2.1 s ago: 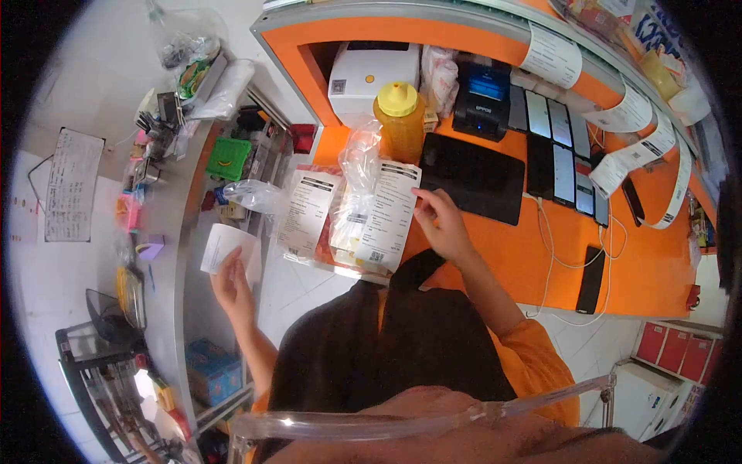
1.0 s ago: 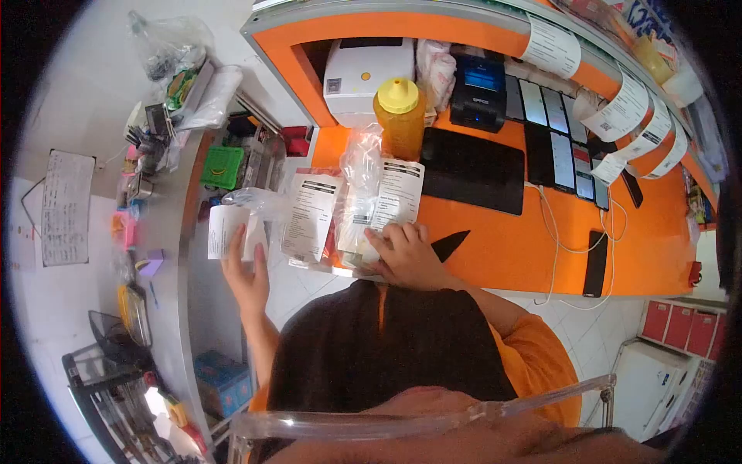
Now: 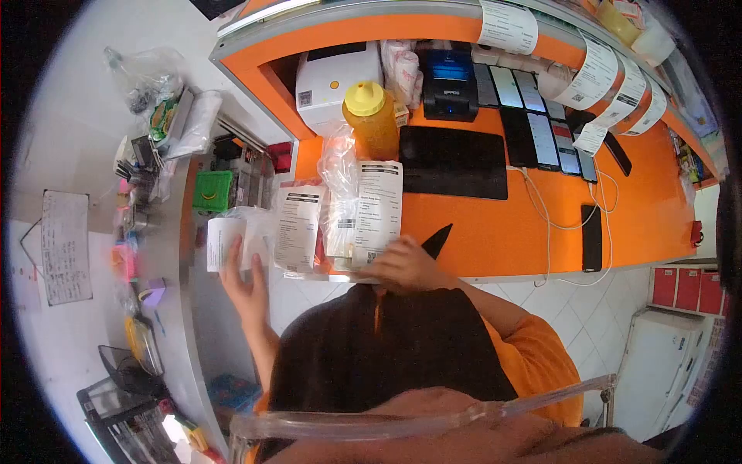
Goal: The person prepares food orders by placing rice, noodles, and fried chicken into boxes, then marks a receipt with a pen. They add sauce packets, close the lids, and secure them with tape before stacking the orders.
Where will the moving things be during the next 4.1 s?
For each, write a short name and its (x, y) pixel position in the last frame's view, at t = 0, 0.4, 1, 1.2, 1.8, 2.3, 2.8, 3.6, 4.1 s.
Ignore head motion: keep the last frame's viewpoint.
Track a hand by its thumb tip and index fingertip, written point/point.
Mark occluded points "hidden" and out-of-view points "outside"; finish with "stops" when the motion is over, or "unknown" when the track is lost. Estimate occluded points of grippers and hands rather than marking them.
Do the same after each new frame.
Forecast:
white paper receipt: (230, 242) (224, 257) (212, 289) (207, 290) (202, 321) (254, 390) (255, 437) (211, 444) (206, 422)
clear plastic bag of packed food with receipt: (362, 211) (362, 211) (352, 229) (317, 220) outside outside hidden hidden hidden
left hand: (254, 256)/(239, 238) (247, 270)/(232, 254) (229, 296)/(212, 284) (223, 297)/(206, 285) (219, 328)/(201, 319) (264, 391)/(254, 388) (262, 443)/(252, 440) (205, 440)/(205, 442) (197, 424)/(201, 425)
right hand: (377, 279)/(370, 268) (384, 188)/(382, 172) (329, 206)/(335, 189) (278, 169)/(300, 167) unknown

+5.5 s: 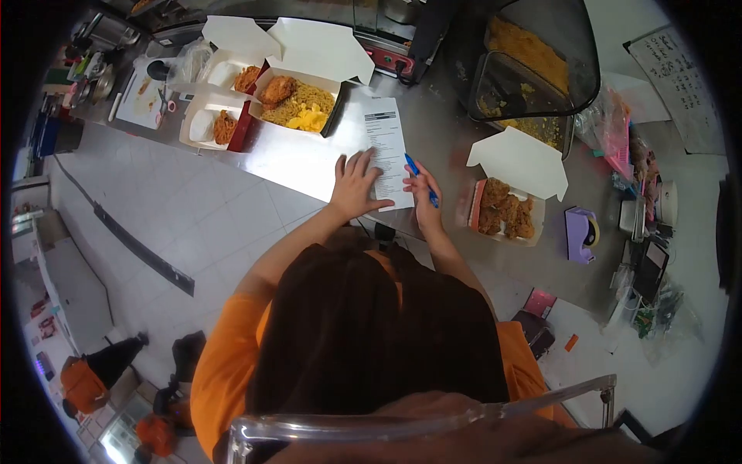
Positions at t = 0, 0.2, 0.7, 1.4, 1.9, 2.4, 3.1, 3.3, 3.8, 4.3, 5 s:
blue pen: (421, 180) (421, 188) (396, 158) (397, 149) stops
black serving scoop: hidden hidden hidden hidden hidden (521, 101) (537, 120) (541, 126) (550, 139) (497, 97) (509, 94)
left hand: (388, 197)/(381, 171) (380, 189)/(377, 161) (379, 183)/(373, 146) (377, 186)/(369, 144) (375, 182)/(369, 143) (478, 142)/(478, 132) (510, 157)/(497, 126) (513, 159)/(497, 125) (509, 159)/(496, 122) (516, 160)/(500, 124) (513, 160)/(493, 125)
right hand: (414, 175)/(413, 173) (405, 174)/(409, 175) (380, 145)/(387, 145) (406, 146)/(392, 131) (421, 150)/(412, 139) (547, 113)/(548, 106) (504, 76)/(501, 70) (528, 77)/(524, 70) (554, 139)/(553, 136) (496, 115)/(498, 112) (521, 107)/(518, 111)

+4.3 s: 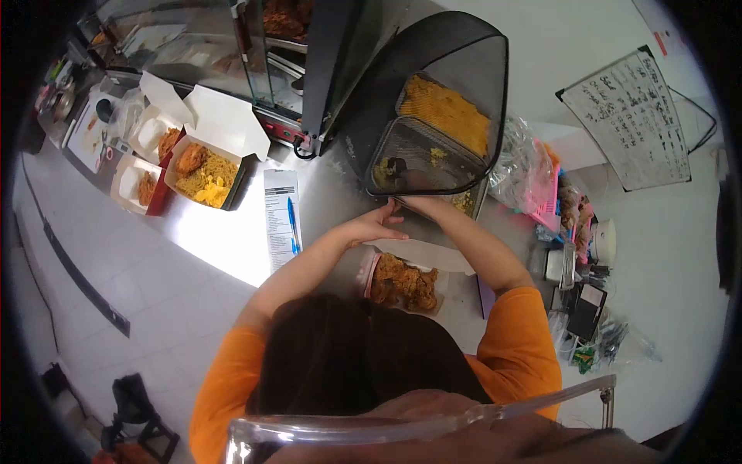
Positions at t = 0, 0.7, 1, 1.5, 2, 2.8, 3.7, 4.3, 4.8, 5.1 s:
black serving scoop: (394, 169) (413, 163) (425, 161) (466, 242) (133, 190) (242, 265) hidden hidden (448, 113) (500, 146)
portion of scrambled egg: hidden (414, 171) (423, 167) (470, 252) (153, 189) (151, 181) stops
left hand: (405, 238)/(396, 197) (403, 238)/(390, 199) (398, 232)/(386, 205) (259, 285)/(261, 271) (168, 302)/(173, 293) (206, 272)/(213, 260) (266, 279)/(268, 271) (261, 270)/(262, 264) (264, 274)/(265, 270) (219, 247)/(217, 237)
right hand: (392, 189)/(397, 183) (426, 175)/(423, 179) (442, 168)/(441, 173) (488, 253)/(483, 259) (152, 190)/(152, 196) (276, 271)/(276, 273) (408, 108)/(410, 110) (420, 111)/(424, 113) (456, 110)/(453, 117) (504, 154)/(500, 156)

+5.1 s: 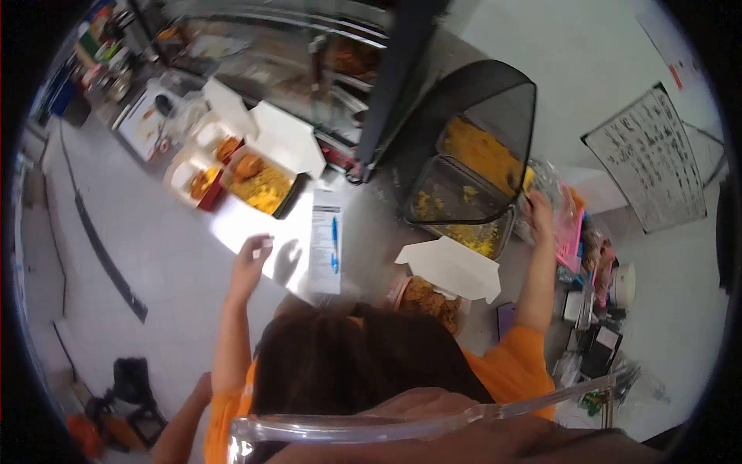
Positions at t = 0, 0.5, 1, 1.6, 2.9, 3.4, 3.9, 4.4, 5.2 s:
black serving scoop: (525, 186) (387, 243) (222, 131) (206, 133) hidden (450, 151) (528, 178) (544, 266) (482, 151)
portion of scrambled egg: (527, 177) (386, 233) (221, 133) (208, 151) stops
left hand: (269, 246)/(267, 238) (202, 169)/(193, 153) (186, 203)/(178, 179) (187, 192)/(175, 165) (267, 225)/(254, 215) (265, 226)/(255, 215) (262, 229)/(253, 218) (262, 241)/(253, 224) (269, 234)/(262, 226)
right hand: (528, 193)/(525, 195) (411, 258)/(404, 257) (227, 139)/(230, 141) (220, 141)/(216, 149) (451, 146)/(453, 143) (458, 150)/(461, 151) (535, 185)/(530, 188) (560, 287)/(552, 287) (489, 159)/(492, 161)

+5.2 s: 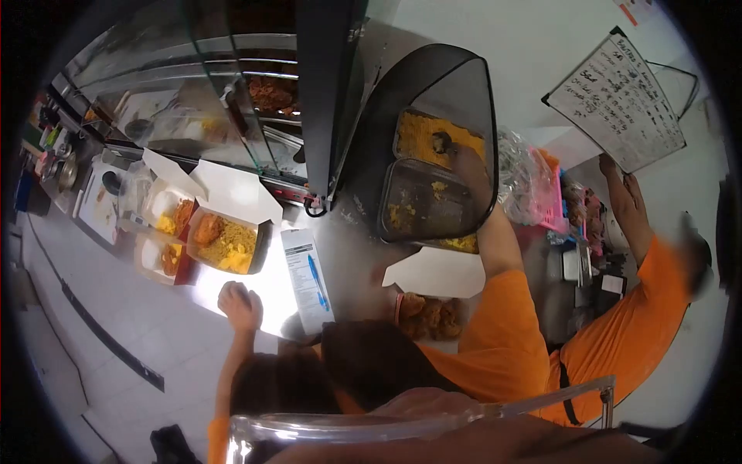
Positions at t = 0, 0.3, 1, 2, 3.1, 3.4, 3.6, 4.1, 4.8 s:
black serving scoop: (442, 143) (421, 146) (406, 150) (478, 142) (195, 238) (211, 231) (284, 267) (496, 253) (409, 146)
left hand: (250, 294)/(241, 288) (251, 292)/(240, 282) (251, 292)/(239, 282) (249, 296)/(239, 288) (174, 331)/(173, 327) (175, 326)/(175, 322) (173, 315)/(174, 312) (183, 301)/(183, 299) (266, 332)/(265, 330)
right hand: (452, 149)/(454, 150) (423, 147)/(431, 149) (416, 148)/(422, 145) (487, 156)/(481, 159) (176, 264)/(177, 255) (189, 267)/(186, 264) (263, 305)/(259, 303) (471, 278)/(480, 267) (507, 166)/(510, 162)

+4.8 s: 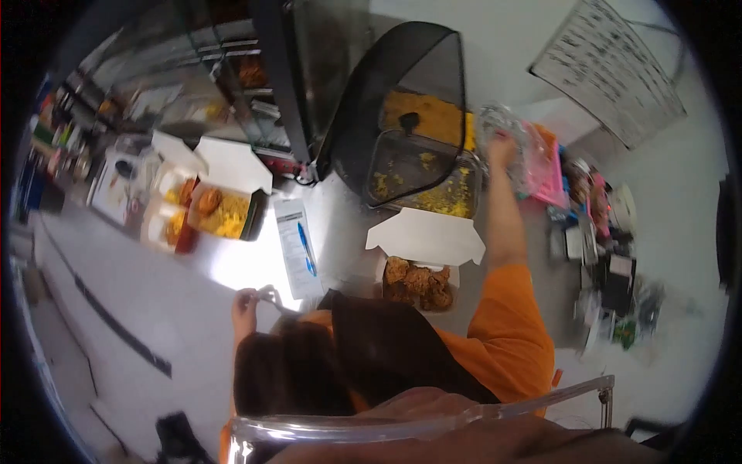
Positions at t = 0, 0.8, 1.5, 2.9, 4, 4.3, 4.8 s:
green sauce packet: hidden hidden (562, 145) (184, 168) (172, 183) stops
left hand: (254, 294)/(254, 293) (264, 297)/(262, 294) (259, 301)/(258, 298) (150, 243)/(156, 238) (239, 302)/(237, 296) (269, 286)/(262, 273) (294, 288)/(285, 253)
right hand: (495, 135)/(498, 131) (506, 146)/(512, 136) (580, 145)/(583, 146) (181, 176)/(181, 177) (517, 156)/(518, 155) (477, 219)/(463, 213) (309, 254)/(305, 238)

